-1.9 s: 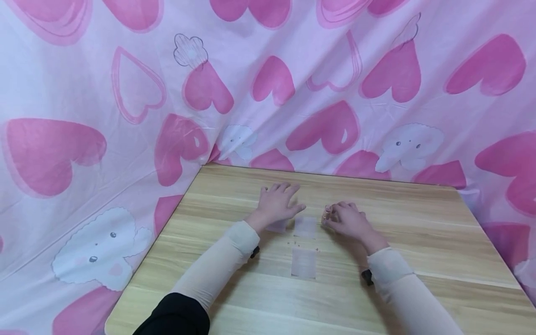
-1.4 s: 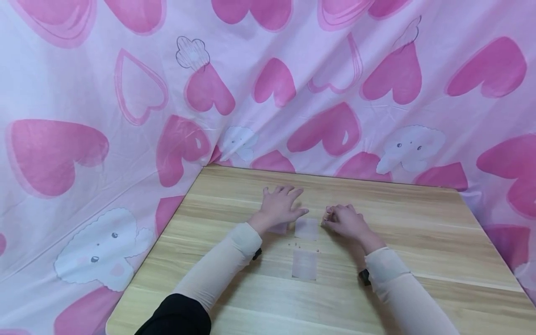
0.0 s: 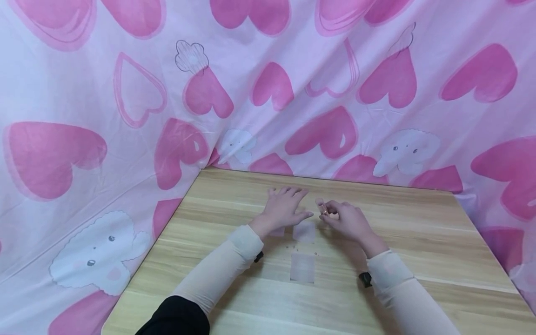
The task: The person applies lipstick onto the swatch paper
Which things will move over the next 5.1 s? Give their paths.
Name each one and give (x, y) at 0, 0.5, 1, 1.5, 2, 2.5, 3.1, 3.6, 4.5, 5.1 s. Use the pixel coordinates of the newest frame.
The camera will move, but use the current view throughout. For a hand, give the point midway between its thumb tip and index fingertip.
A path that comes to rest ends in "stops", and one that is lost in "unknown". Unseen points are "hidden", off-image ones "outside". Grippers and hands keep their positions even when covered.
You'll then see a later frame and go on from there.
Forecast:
clear lipstick cap: (320, 203) (314, 201) (313, 203) (313, 204) (313, 205) (312, 203) (312, 202) (309, 196) (306, 194) (304, 198)

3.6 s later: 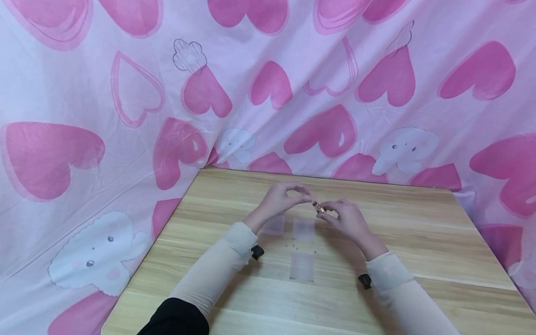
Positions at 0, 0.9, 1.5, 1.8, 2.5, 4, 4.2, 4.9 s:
rose-gold lipstick tube: (319, 207) (323, 207) (326, 208) (326, 208) (326, 209) (324, 206) (322, 203) (319, 197)
clear lipstick cap: (308, 195) (305, 193) (304, 197) (304, 203) (303, 206) (303, 208) (303, 208) hidden
left hand: (314, 198) (309, 196) (309, 199) (308, 204) (307, 208) (309, 199) (315, 196) (322, 192)

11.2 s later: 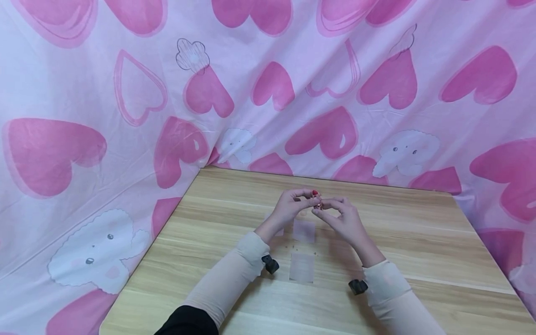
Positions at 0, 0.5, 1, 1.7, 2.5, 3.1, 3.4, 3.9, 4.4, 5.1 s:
rose-gold lipstick tube: (317, 200) (317, 200) (316, 200) (315, 200) (302, 205) (293, 212) (290, 213) (288, 216) (285, 215) (282, 216)
left hand: (321, 200) (321, 199) (320, 200) (295, 203) (273, 223) stops
right hand: (317, 209) (317, 208) (316, 209) (315, 208) (304, 214) (296, 221) (294, 222) (291, 223) (289, 220) (285, 219)

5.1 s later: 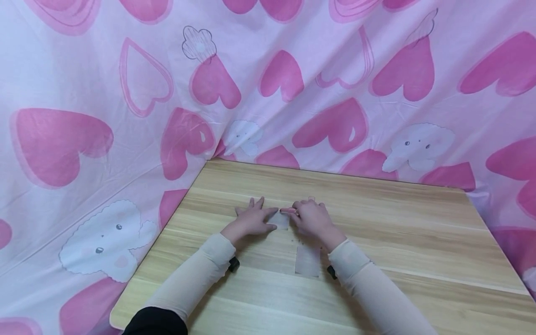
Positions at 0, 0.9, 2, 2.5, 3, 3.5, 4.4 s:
rose-gold lipstick tube: (289, 211) (288, 211) (287, 216) (286, 219) (285, 221) (286, 220) (312, 213)
right hand: (292, 214) (291, 215) (289, 219) (287, 223) (287, 226) (288, 224) (314, 217)

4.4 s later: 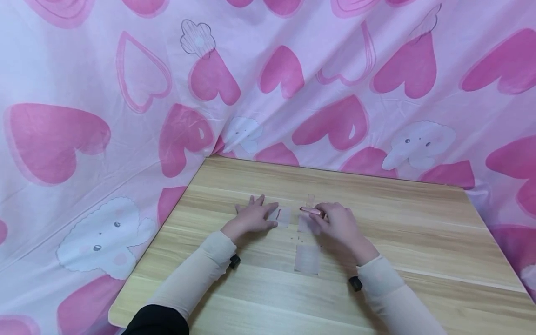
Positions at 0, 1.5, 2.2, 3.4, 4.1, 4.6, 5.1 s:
rose-gold lipstick tube: (312, 211) (322, 214) (322, 214) (321, 216) stops
left hand: (278, 214) (307, 222) unknown
right hand: (314, 216) (326, 219) (326, 219) (323, 222) stops

